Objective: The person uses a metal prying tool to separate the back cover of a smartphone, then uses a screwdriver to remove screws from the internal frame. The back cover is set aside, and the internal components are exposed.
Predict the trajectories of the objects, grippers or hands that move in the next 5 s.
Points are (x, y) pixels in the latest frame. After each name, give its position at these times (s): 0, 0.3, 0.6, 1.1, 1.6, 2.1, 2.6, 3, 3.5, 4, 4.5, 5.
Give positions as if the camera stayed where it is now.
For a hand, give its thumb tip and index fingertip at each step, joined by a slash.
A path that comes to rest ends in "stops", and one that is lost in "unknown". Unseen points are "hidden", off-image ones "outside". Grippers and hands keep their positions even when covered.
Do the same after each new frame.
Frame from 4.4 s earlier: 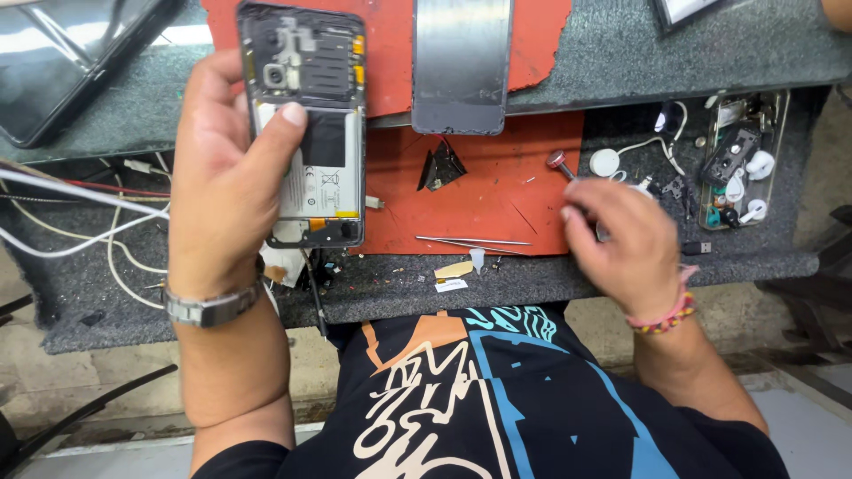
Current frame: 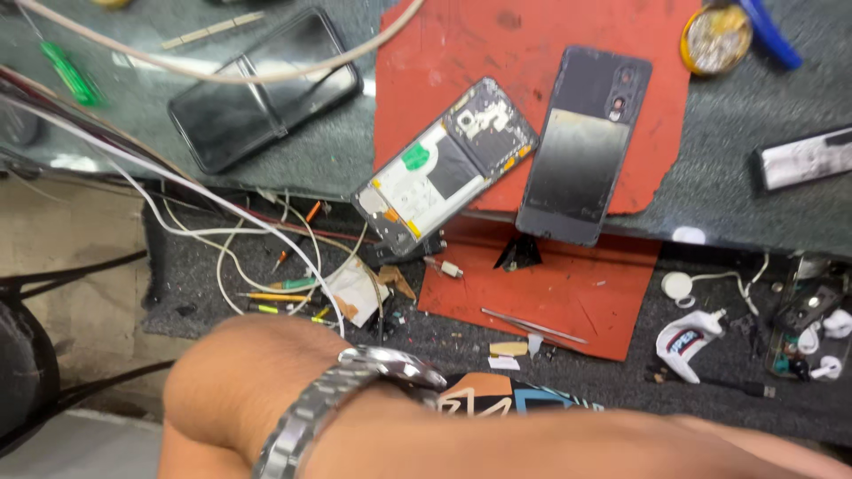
opened smartphone with exposed battery: (446, 166) (446, 166) (447, 168) (453, 176) (464, 174) (468, 176) (471, 187) (479, 186) (481, 185) (482, 186) (481, 186) (459, 183)
silver precision screwdriver with red cap: hidden (733, 300) (688, 267) (684, 242) (690, 69) (607, 97) (585, 130) (597, 146) (597, 147) (601, 149) (599, 146) (626, 128)
left hand: outside (495, 198)/(450, 106) (480, 201)/(430, 108) (477, 157)/(473, 115) (416, 76)/(507, 68) (433, 80)/(517, 64) (442, 91)/(514, 78) (446, 91)/(508, 65) (452, 95)/(510, 65) (454, 96)/(511, 69) (455, 95)/(513, 68) (422, 80)/(511, 76)
right hand: outside/(804, 307) (787, 258)/(710, 264) (693, 216)/(640, 226) (706, 186)/(648, 212) (714, 72)/(700, 53) (587, 124)/(591, 85) (570, 153)/(576, 121) (602, 193)/(565, 153) (577, 165)/(574, 121) (592, 188)/(560, 123) (586, 190)/(567, 129) (621, 157)/(600, 135)

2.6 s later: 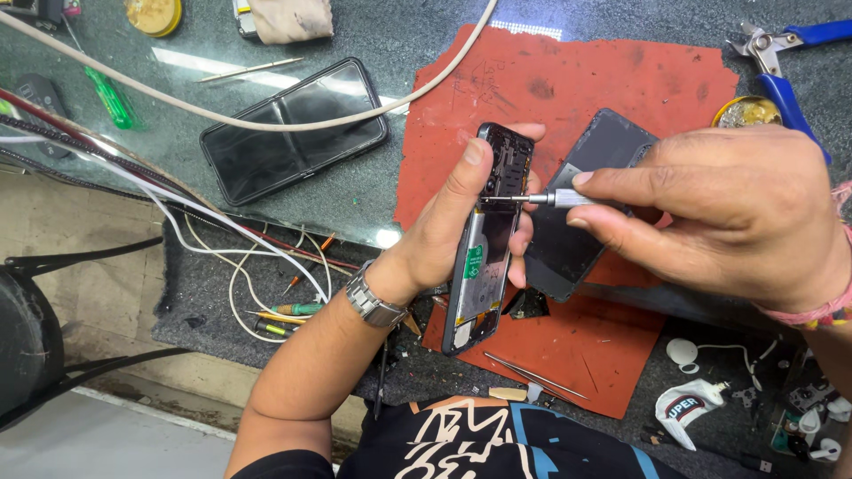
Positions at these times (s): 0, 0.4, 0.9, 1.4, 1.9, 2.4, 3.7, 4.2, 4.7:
silver precision screwdriver with red cap: (606, 198) (616, 217) (616, 218) (619, 220) (618, 219) (646, 195) (627, 234) stops
left hand: (468, 145)/(539, 128) (472, 149)/(534, 116) (478, 155)/(537, 118) (480, 155)/(537, 121) (481, 154)/(539, 120) (449, 131)/(537, 125) (461, 141)/(547, 148) stops
right hand: (588, 218)/(597, 189) (616, 261)/(584, 222) (595, 232)/(596, 190) (607, 254)/(581, 190) (600, 258)/(588, 199) (638, 222)/(620, 198) (595, 252)/(590, 219) (608, 265)/(586, 196) (603, 263)/(582, 205)

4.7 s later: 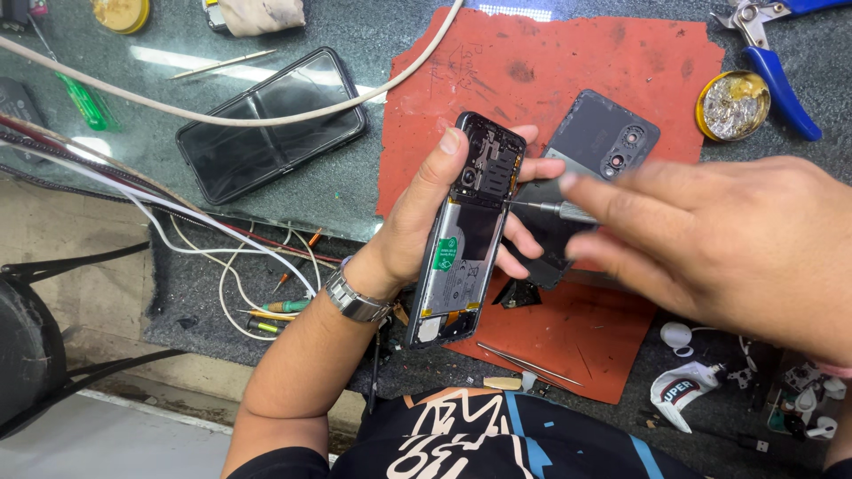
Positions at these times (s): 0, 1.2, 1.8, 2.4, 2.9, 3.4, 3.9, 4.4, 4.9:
opened smartphone with exposed battery: (466, 230) (472, 242) (477, 244) (476, 241) (474, 242) (466, 242) stops
silver precision screwdriver with red cap: (615, 214) (608, 202) (612, 201) (611, 201) (613, 202) (644, 186) (645, 210) (638, 207) (636, 206)
left hand: (446, 130)/(531, 130) (465, 156)/(537, 122) (462, 156)/(533, 120) (466, 157)/(536, 121) (465, 155)/(535, 121) (458, 152)/(542, 142) (460, 154)/(547, 158) (458, 151)/(545, 157) (453, 146)/(546, 153)
right hand: (592, 249)/(569, 191) (593, 223)/(585, 181) (599, 246)/(573, 167) (596, 239)/(571, 177) (602, 237)/(579, 194) (624, 207)/(613, 182) (620, 219)/(619, 194) (610, 220)/(608, 193) (609, 220)/(606, 191)

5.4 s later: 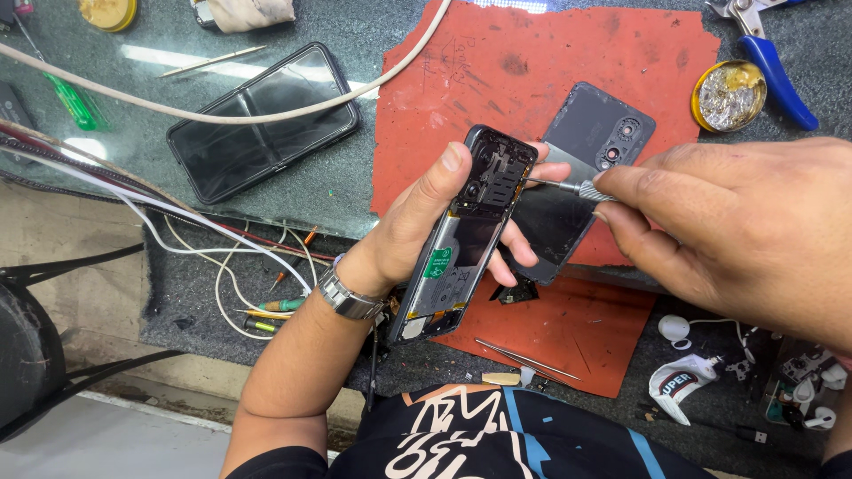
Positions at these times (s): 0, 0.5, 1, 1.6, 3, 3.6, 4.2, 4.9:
silver precision screwdriver with red cap: (632, 198) (632, 199) (630, 197) (628, 195) (635, 183) stops
left hand: (448, 143)/(539, 147) (443, 140)/(536, 139) (445, 141)/(536, 135) (447, 133)/(534, 135) stops
right hand: (609, 212)/(607, 183) (607, 211)/(607, 182) (607, 214)/(604, 183) (608, 222)/(584, 165) (610, 207)/(598, 173) (613, 203)/(599, 169) (610, 212)/(593, 149) (607, 202)/(596, 138)

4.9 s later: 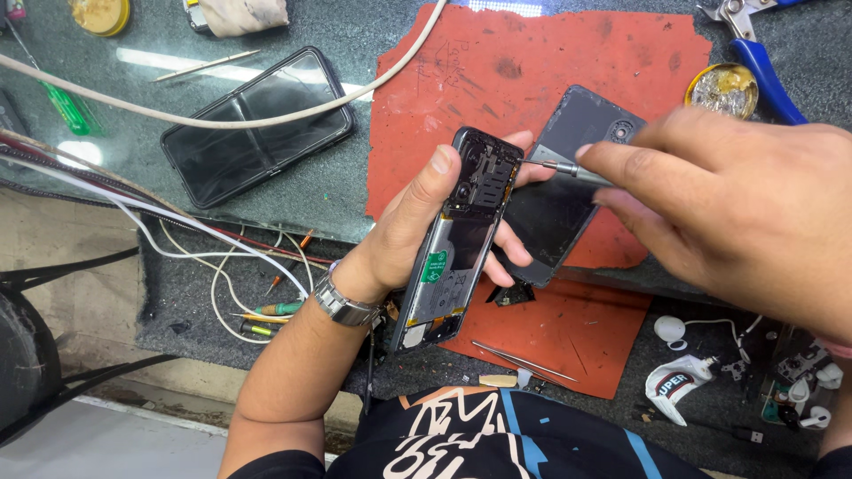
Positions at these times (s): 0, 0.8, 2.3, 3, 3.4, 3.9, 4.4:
silver precision screwdriver with red cap: (628, 180) (635, 184) (640, 202) (631, 220) (612, 228) (613, 230) (638, 194)
right hand: (602, 204)/(591, 140) (610, 199)/(602, 169) (608, 216)/(609, 186) (598, 236)/(599, 203) (589, 257)/(581, 214) (589, 256)/(581, 216) (611, 210)/(611, 179)

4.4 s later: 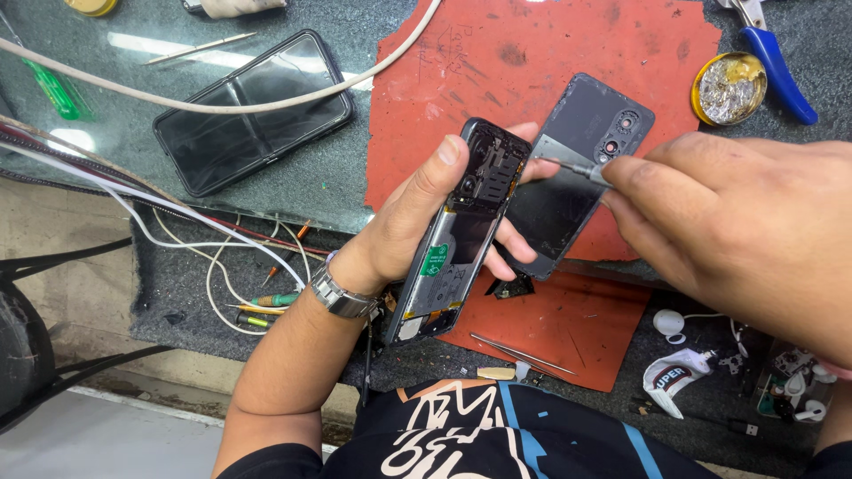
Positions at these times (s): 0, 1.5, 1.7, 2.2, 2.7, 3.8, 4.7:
opened smartphone with exposed battery: (458, 232) (421, 118) (433, 123) (437, 129) (443, 131) (441, 131) (485, 140)
silver precision screwdriver with red cap: (642, 186) (532, 248) (554, 235) (551, 245) (561, 258) (572, 251) (642, 322)
left hand: (445, 138)/(530, 128) (357, 110)/(466, 124) (377, 119)/(470, 133) (395, 131)/(478, 149) (415, 145)/(477, 150) (410, 139)/(482, 155) (431, 121)/(523, 159)
right hand: (614, 203)/(615, 170) (516, 288)/(508, 262) (536, 259)/(530, 234) (536, 267)/(531, 242) (548, 282)/(535, 246) (572, 275)/(542, 250) (626, 345)/(595, 323)

